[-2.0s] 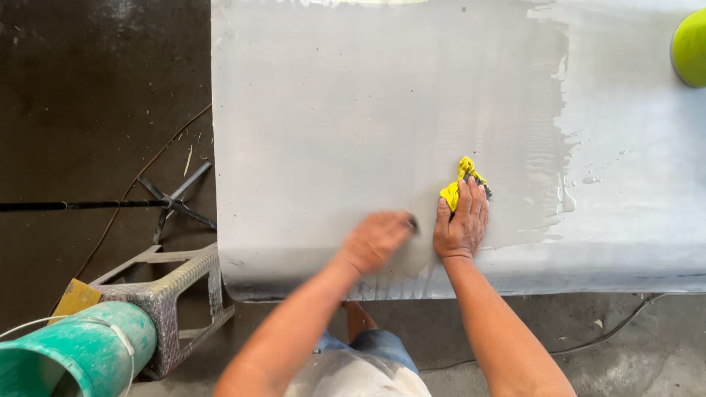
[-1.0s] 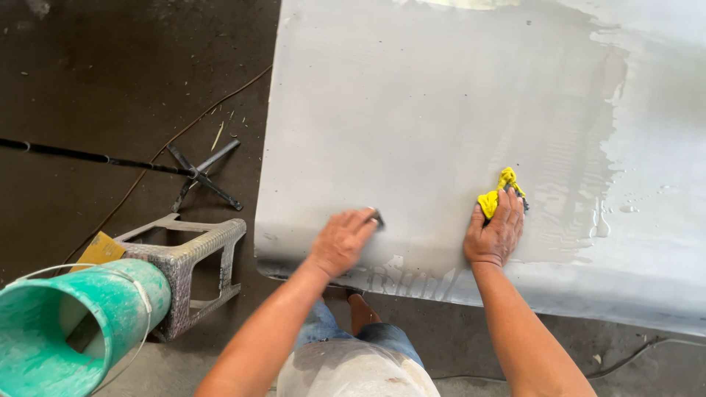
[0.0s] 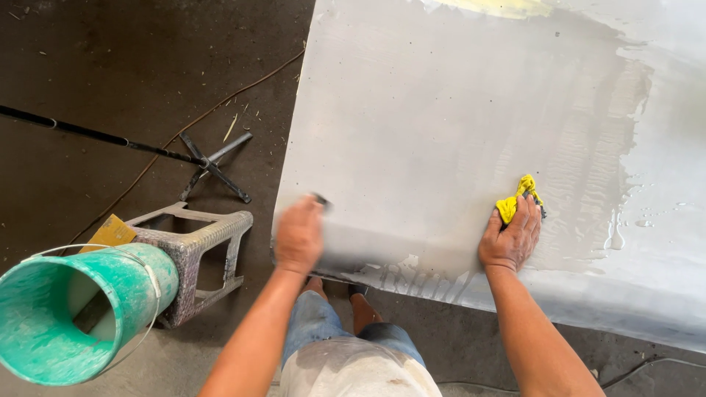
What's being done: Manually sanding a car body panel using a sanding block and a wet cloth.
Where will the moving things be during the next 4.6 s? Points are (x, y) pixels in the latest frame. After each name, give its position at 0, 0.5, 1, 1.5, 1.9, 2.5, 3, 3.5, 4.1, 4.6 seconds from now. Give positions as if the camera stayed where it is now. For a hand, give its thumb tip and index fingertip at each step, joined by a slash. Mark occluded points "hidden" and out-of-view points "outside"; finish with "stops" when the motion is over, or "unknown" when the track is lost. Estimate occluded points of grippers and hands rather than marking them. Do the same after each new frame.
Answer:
small black sanding block: (318, 203) (319, 194) (324, 200) (311, 200) (378, 215) (312, 118) (314, 87) (330, 84) (373, 107) (426, 112)
yellow and dark gray cloth: (521, 202) (524, 201) (521, 199) (520, 199) (508, 196) (471, 165) (470, 164) (471, 164) (474, 165) (476, 167)
left hand: (317, 215)/(318, 206) (314, 207)/(319, 198) (315, 211)/(325, 207) (308, 212)/(313, 207) (367, 223)/(377, 218) (313, 131)/(313, 122) (324, 108)/(325, 100) (329, 99)/(329, 89) (365, 124)/(372, 111) (412, 128)/(421, 112)
right hand: (495, 212)/(521, 196) (498, 211)/(525, 195) (495, 211)/(521, 195) (493, 210)/(520, 194) (478, 206)/(508, 190) (447, 179)/(470, 160) (446, 179)/(468, 159) (446, 180)/(469, 159) (449, 183)/(472, 161) (451, 182)/(475, 161)

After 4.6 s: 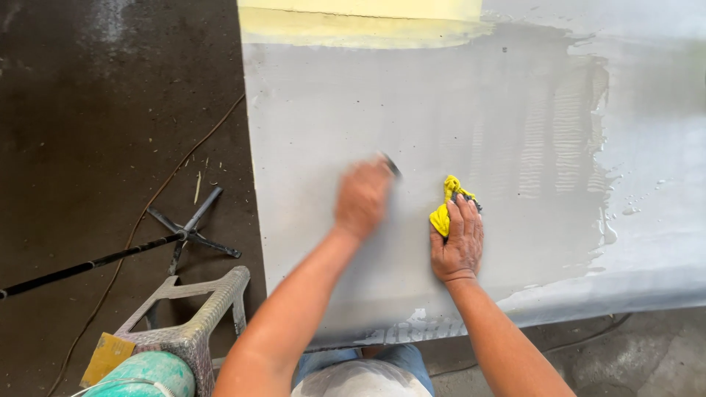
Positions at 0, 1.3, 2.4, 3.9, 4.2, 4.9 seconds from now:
small black sanding block: (388, 167) (422, 161) (445, 118) (453, 237) (464, 241) (448, 256)
yellow and dark gray cloth: (453, 205) (535, 190) (521, 196) (512, 205) (512, 218) (385, 241)
left hand: (379, 186)/(384, 168) (412, 177)/(420, 169) (442, 133)/(446, 122) (447, 256)/(454, 243) (455, 259)/(458, 240) (408, 257)/(379, 233)
right hand: (433, 224)/(451, 201) (510, 213)/(535, 186) (509, 218)/(519, 195) (502, 231)/(511, 204) (498, 232)/(510, 210) (447, 290)/(441, 267)

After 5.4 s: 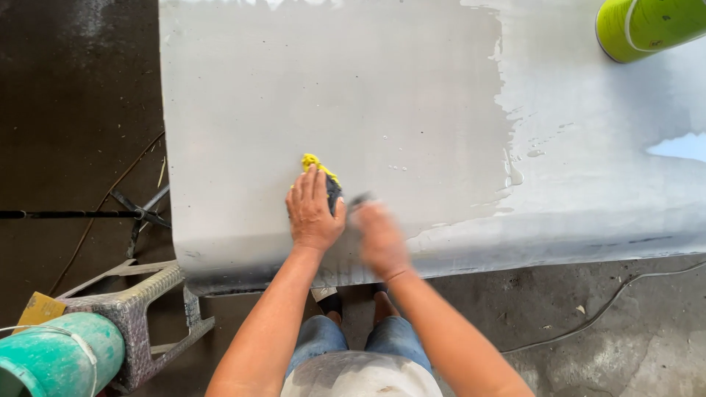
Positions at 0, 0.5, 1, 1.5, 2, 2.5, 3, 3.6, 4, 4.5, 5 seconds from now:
small black sanding block: (362, 203) (379, 217) (388, 223) (397, 221) (515, 195) (416, 177) (485, 137) (473, 126) (465, 116) (412, 120) (403, 152)
yellow and dark gray cloth: (321, 182) (354, 174) (362, 167) (363, 170) (448, 201) (322, 165) (345, 148) (360, 133) (368, 120) (372, 115) (368, 112)
left hand: (336, 201)/(315, 173) (365, 190)/(355, 166) (373, 182)/(362, 159) (377, 185)/(363, 161) (456, 218)/(454, 197) (336, 173)/(322, 155) (359, 163)/(349, 143) (372, 148)/(363, 125) (379, 137)/(371, 114) (382, 129)/(373, 107) (378, 130)/(370, 107)
right hand: (373, 231)/(361, 211) (397, 240)/(387, 219) (410, 246)/(395, 228) (414, 245)/(400, 227) (510, 218)/(511, 198) (428, 202)/(414, 183) (482, 165)/(483, 140) (453, 156)/(454, 131) (455, 145)/(460, 118) (422, 146)/(416, 124) (428, 161)/(409, 148)

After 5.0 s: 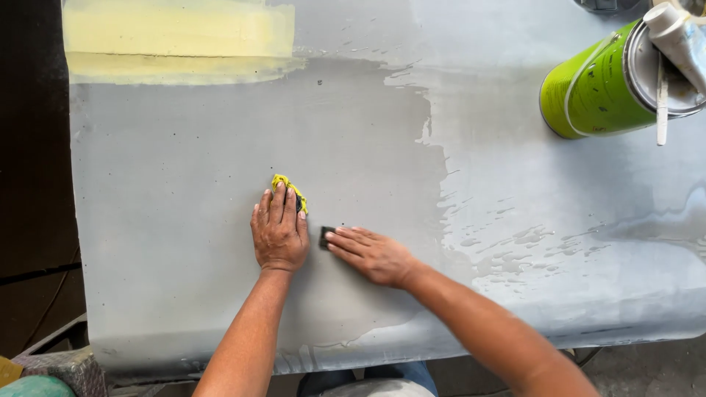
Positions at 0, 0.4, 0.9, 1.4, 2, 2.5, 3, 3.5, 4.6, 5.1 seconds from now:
small black sanding block: (329, 238) (320, 221) (339, 179) (420, 103) (428, 105) (426, 113) (399, 103) (379, 101) (409, 106) (416, 102)
yellow and dark gray cloth: (288, 197) (289, 180) (290, 179) (292, 179) (293, 179) (291, 180) (291, 177) (292, 177) (291, 123) (291, 124)
left hand: (300, 215)/(291, 191) (301, 197)/(289, 173) (303, 195)/(292, 172) (304, 197)/(294, 174) (307, 197)/(298, 176) (306, 198)/(297, 177) (305, 197)/(295, 176) (304, 196)/(295, 174) (305, 140)/(293, 118) (305, 139)/(293, 116)
right hand: (358, 246)/(335, 233) (350, 223)/(336, 204) (362, 203)/(343, 188) (404, 131)/(402, 107) (417, 124)/(425, 105) (413, 135)/(415, 111) (395, 130)/(394, 104) (387, 127)/(375, 102) (408, 133)/(408, 109) (413, 130)/(412, 104)

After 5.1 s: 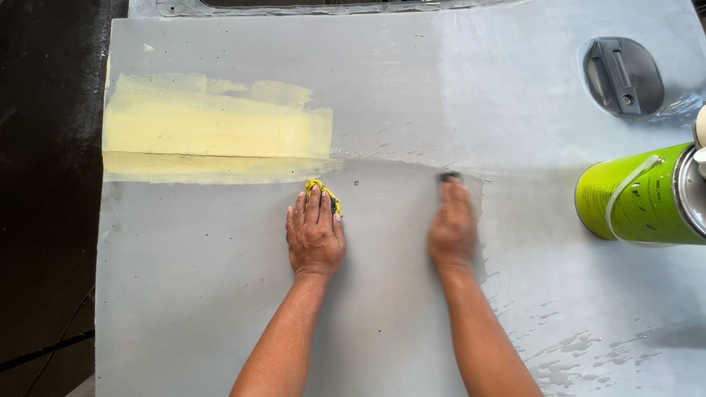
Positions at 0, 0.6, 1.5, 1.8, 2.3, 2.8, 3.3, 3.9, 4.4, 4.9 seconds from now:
small black sanding block: (449, 179) (468, 189) (337, 180) (459, 179) (471, 192) (448, 188) (395, 254) (440, 323) (477, 235) (476, 254)
yellow and dark gray cloth: (322, 200) (322, 199) (320, 201) (320, 203) (323, 202) (323, 205) (305, 194) (488, 262) (297, 248) (341, 251)
left hand: (336, 215)/(324, 192) (336, 217)/(325, 193) (333, 219)/(322, 196) (333, 220)/(321, 198) (335, 219)/(325, 197) (334, 219)/(324, 198) (324, 203)/(304, 183) (494, 276)/(506, 254) (312, 264)/(297, 243) (350, 269)/(341, 246)
right hand: (446, 206)/(445, 180) (455, 211)/(457, 186) (347, 212)/(337, 186) (449, 201)/(454, 180) (467, 215)/(467, 193) (454, 215)/(446, 191) (414, 284)/(397, 261) (440, 354)/(431, 326) (472, 263)/(471, 240) (475, 283)/(473, 258)

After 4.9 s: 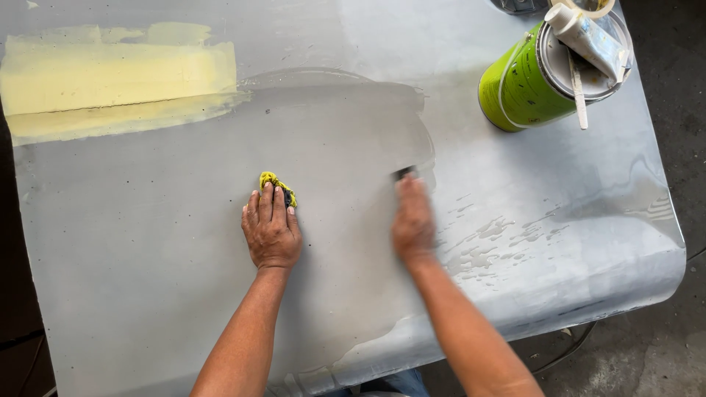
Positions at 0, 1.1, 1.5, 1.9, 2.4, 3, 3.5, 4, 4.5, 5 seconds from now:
small black sanding block: (405, 174) (313, 253) (304, 217) (312, 173) (283, 157) (296, 125) (270, 146) (251, 131) (263, 138) (284, 185)
yellow and dark gray cloth: (277, 193) (279, 208) (278, 208) (280, 208) (283, 207) (283, 209) (281, 209) (282, 206) (259, 194) (261, 190)
left hand: (288, 208)/(276, 188) (291, 227)/(281, 205) (292, 227)/(282, 205) (293, 225)/(283, 203) (294, 225)/(285, 204) (295, 227)/(287, 206) (294, 226)/(286, 205) (291, 225)/(282, 201) (275, 210)/(260, 187) (275, 207)/(260, 185)
right hand: (408, 203)/(402, 179) (347, 250)/(324, 237) (327, 241)/(306, 228) (332, 194)/(313, 180) (315, 166)/(292, 153) (325, 145)/(301, 128) (301, 161)/(277, 146) (273, 156)/(254, 137) (268, 174)/(263, 145) (301, 211)/(294, 179)

